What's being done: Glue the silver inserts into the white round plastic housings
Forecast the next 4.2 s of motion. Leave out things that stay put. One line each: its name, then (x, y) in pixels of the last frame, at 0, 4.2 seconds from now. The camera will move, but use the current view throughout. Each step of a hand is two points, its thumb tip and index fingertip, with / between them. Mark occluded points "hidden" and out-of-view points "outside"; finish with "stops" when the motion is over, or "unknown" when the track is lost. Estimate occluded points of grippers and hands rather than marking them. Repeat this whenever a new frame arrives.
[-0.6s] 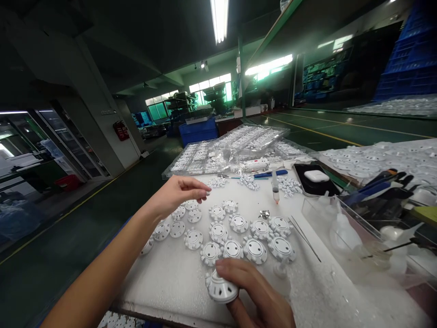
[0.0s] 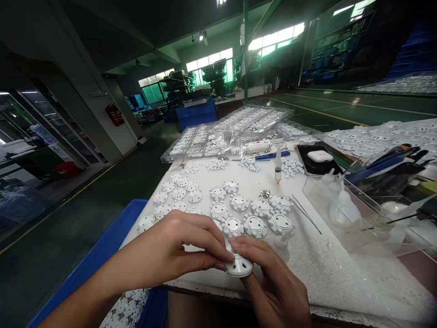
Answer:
white round plastic housing: (238, 264) (216, 269)
thin metal rod: (388, 222) (260, 278)
left hand: (228, 267)/(250, 270) (218, 263)/(217, 264)
right hand: (241, 262)/(234, 248) (285, 294)/(281, 290)

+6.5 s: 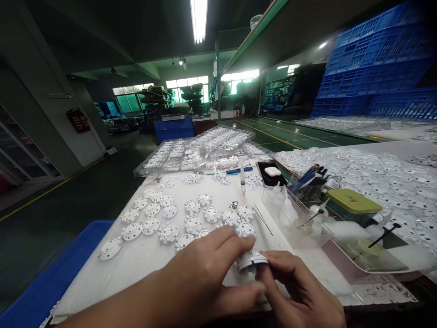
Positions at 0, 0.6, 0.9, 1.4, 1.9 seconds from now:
white round plastic housing: (252, 261) (259, 246) (260, 250) (244, 254) (236, 246)
left hand: (249, 278)/(256, 246) (197, 181)/(195, 179) (195, 182)/(192, 180) (235, 219)/(238, 222) (232, 254)/(244, 242)
right hand: (266, 258)/(268, 259) (267, 247)/(268, 248) (269, 252)/(270, 252) (256, 260)/(255, 252) (243, 253)/(238, 242)

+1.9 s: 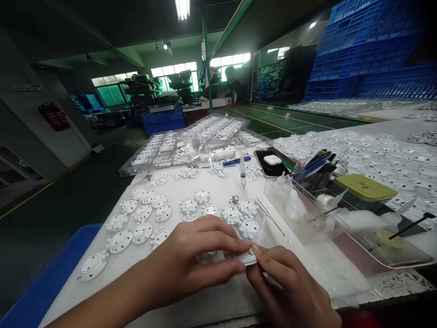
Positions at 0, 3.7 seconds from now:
white round plastic housing: (244, 256) (211, 234)
left hand: (241, 269)/(255, 253) (216, 240)/(209, 224)
right hand: (252, 260)/(247, 250) (249, 272)/(265, 265)

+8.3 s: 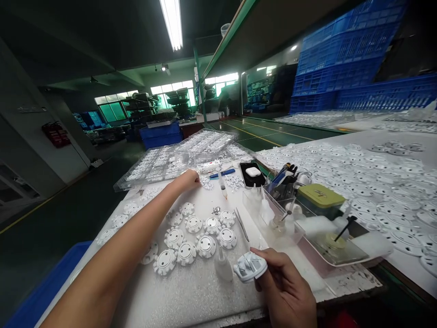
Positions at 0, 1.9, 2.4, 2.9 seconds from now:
white round plastic housing: (250, 267) (198, 275) (195, 263) (191, 243)
large translucent squeeze bottle: (318, 228) (318, 228) (318, 228) (300, 264)
left hand: (205, 184)/(203, 182) (196, 282)/(206, 266) (190, 272)/(197, 258) (194, 236)/(191, 236)

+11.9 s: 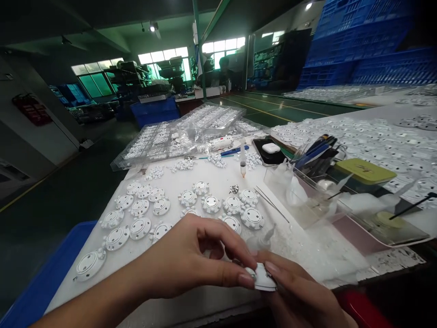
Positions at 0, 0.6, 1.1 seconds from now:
white round plastic housing: (262, 278) (261, 282) (239, 248)
left hand: (257, 295)/(256, 273) (254, 279)/(260, 278) (231, 260)/(234, 252)
right hand: (257, 280)/(267, 270) (267, 287)/(266, 272) (277, 271)/(286, 248)

